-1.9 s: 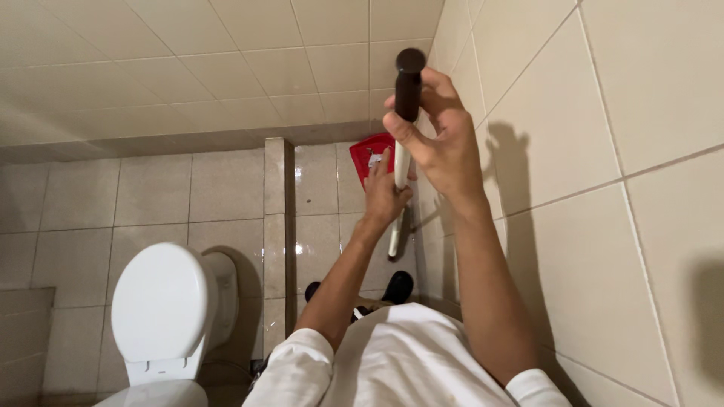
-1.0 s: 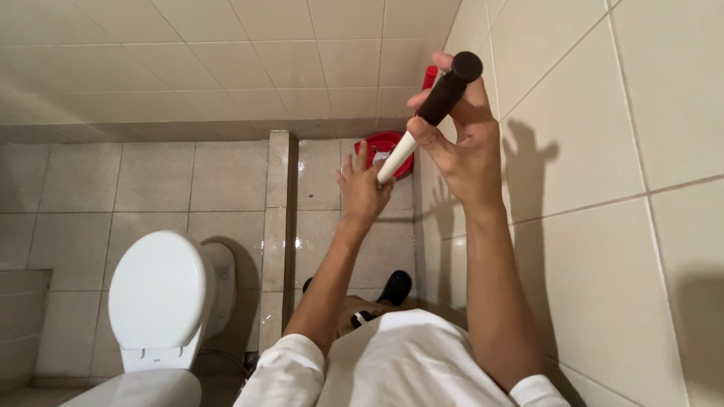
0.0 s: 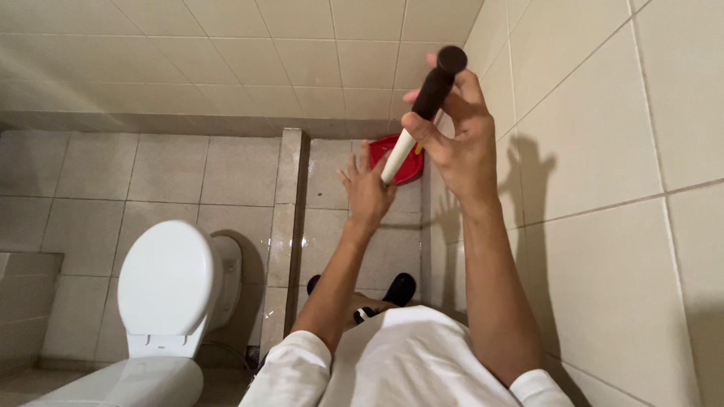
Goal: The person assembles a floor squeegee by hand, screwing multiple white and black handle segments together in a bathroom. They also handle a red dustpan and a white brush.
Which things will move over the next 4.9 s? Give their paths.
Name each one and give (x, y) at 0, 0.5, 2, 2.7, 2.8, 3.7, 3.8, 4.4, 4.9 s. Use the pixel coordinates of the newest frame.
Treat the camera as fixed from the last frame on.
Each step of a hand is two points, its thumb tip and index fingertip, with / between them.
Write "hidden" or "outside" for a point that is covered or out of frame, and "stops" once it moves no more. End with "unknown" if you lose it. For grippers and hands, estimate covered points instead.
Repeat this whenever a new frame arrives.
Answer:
long white floor brush with dark grip: (390, 173) (374, 173) (352, 182) (329, 175) (327, 181) (258, 209) (251, 225) (216, 344) (251, 376)
left hand: (392, 184)/(388, 151) (373, 187)/(368, 149) (358, 194)/(361, 170) (341, 184)/(344, 166) (343, 191)/(347, 173) (291, 205)/(281, 190) (288, 220)/(277, 201) (252, 319)/(234, 306) (281, 361)/(260, 353)
right hand: (403, 122)/(410, 107) (370, 141)/(378, 131) (330, 142)/(345, 115) (298, 119)/(311, 94) (286, 119)/(307, 64) (134, 159)/(145, 96) (119, 166)/(134, 134) (107, 345)/(78, 310) (203, 358)/(189, 341)

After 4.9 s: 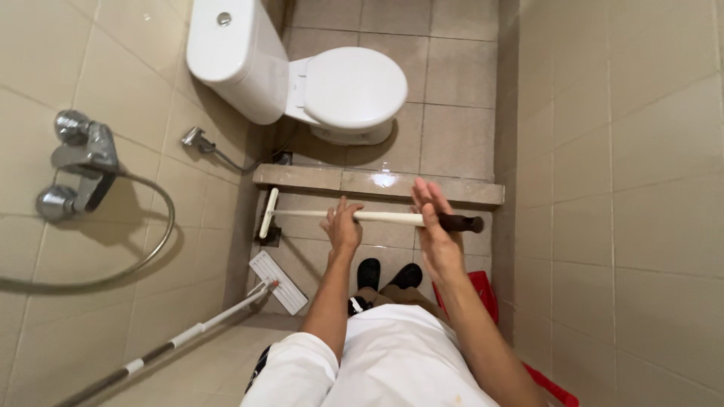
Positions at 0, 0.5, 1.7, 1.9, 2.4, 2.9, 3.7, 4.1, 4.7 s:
long white floor brush with dark grip: (363, 216) (395, 218) (531, 247) (559, 258) (583, 265) (567, 257) (558, 283) (578, 334) (563, 320)
left hand: (353, 228)/(361, 207) (385, 227)/(406, 207) (503, 250)/(520, 240) (520, 258)/(542, 249) (542, 266)/(559, 260) (527, 259)/(547, 261) (522, 282)/(533, 286) (540, 325)/(552, 332) (524, 305)/(536, 311)
right hand: (427, 205)/(428, 180) (453, 202)/(468, 178) (666, 232)/(679, 209) outside outside outside (711, 343)/outside (720, 390)/outside (708, 404)/outside

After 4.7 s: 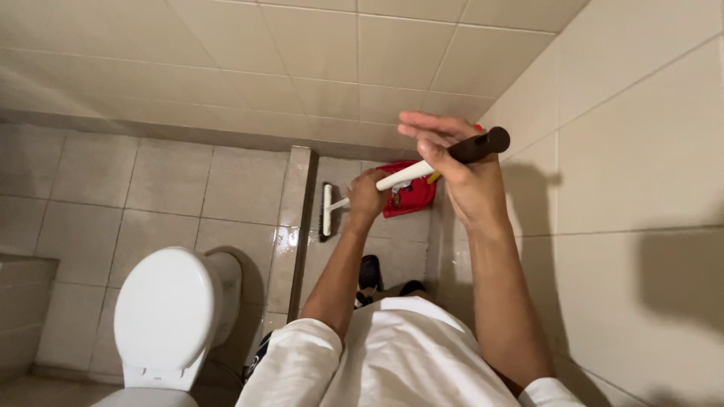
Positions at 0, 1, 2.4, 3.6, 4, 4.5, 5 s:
long white floor brush with dark grip: (385, 183) (405, 186) (434, 171) (409, 168) (420, 177) (414, 173) (398, 173)
left hand: (385, 185)/(390, 175) (400, 190)/(406, 180) (429, 178)/(434, 165) (406, 174)/(416, 156) (413, 184)/(428, 171) (408, 180)/(423, 166) (396, 184)/(403, 151)
right hand: (420, 143)/(417, 122) (453, 140)/(463, 101) (513, 108)/(526, 72) (474, 125)/(471, 107) (485, 121)/(475, 107) (481, 115)/(467, 105) (481, 138)/(493, 80)

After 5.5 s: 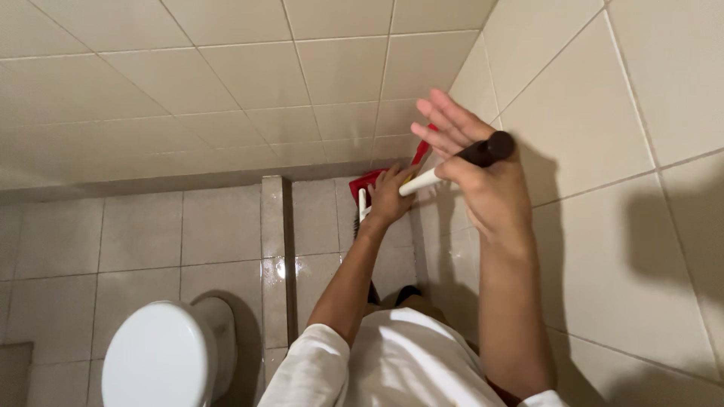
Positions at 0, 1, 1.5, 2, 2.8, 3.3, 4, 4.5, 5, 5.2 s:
long white floor brush with dark grip: (407, 189) (423, 183) (363, 184) (396, 186) (421, 173) (375, 172) (385, 172) (390, 163) (384, 167) (371, 167)
red dustpan with long handle: (368, 184) (368, 184) (368, 184) (368, 184) (368, 184) (368, 184) (368, 184) (410, 124) (402, 146) (384, 147)
left hand: (411, 194)/(417, 167) (421, 188)/(434, 171) (362, 191)/(350, 161) (399, 192)/(396, 171) (419, 181)/(427, 161) (375, 178)/(376, 162) (388, 172)/(392, 164) (392, 164)/(398, 150) (392, 172)/(397, 162) (376, 170)/(383, 158)
right hand: (447, 171)/(436, 93) (480, 159)/(510, 73) (429, 165)/(444, 108) (439, 165)/(448, 105) (485, 142)/(495, 45) (424, 113)/(440, 48) (463, 142)/(449, 145) (440, 145)/(429, 153) (431, 162)/(432, 164) (425, 163)/(427, 164)

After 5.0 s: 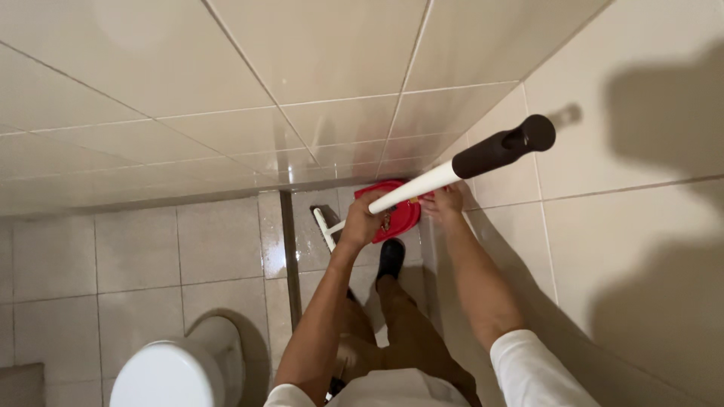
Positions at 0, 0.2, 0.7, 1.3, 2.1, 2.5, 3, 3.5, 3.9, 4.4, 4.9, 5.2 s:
long white floor brush with dark grip: (378, 206) (363, 207) (324, 233) (345, 266) (388, 274) (391, 287) (412, 291) (417, 293) (399, 283) (403, 288) (412, 298) (397, 293)
red dustpan with long handle: (397, 216) (376, 221) (335, 273) (354, 320) outside stops
left hand: (388, 211)/(393, 200) (370, 210)/(377, 197) (326, 239)/(336, 222) (340, 276)/(363, 259) (376, 278)/(397, 266) (384, 255)/(385, 242) (410, 267)/(403, 252) (418, 269)/(413, 252) (393, 259)/(396, 246) (402, 264)/(395, 243) (411, 277)/(407, 260) (400, 269)/(393, 254)
right hand: (431, 183)/(434, 182) (426, 186)/(427, 184) (425, 244)/(423, 242) (437, 297)/(435, 292) (432, 310)/(438, 281) (414, 377)/(420, 357) (444, 371)/(455, 351) (433, 357)/(461, 346) (400, 356)/(418, 343) (406, 362)/(435, 343) (414, 355)/(438, 342) (411, 360)/(435, 333)

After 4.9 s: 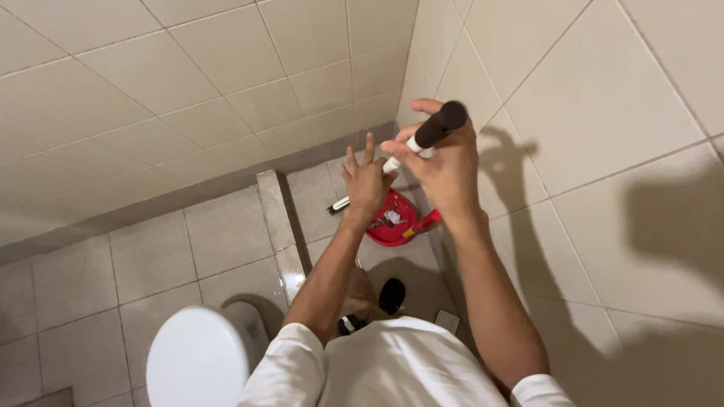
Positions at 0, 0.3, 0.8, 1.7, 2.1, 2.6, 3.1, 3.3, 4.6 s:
left hand: (394, 179)/(389, 167) (384, 177)/(377, 167) (398, 180)/(398, 168) (385, 170)/(390, 154) (401, 185)/(402, 175) (394, 176)/(397, 164) (391, 177)/(398, 165) (398, 187)/(404, 175) (400, 186)/(399, 165)
right hand: (383, 149)/(401, 141) (384, 161)/(399, 140) (403, 133)/(415, 124) (389, 148)/(403, 135) (395, 138)/(406, 124) (391, 148)/(405, 136) (390, 148)/(419, 114) (394, 148)/(409, 137) (388, 154)/(395, 130)

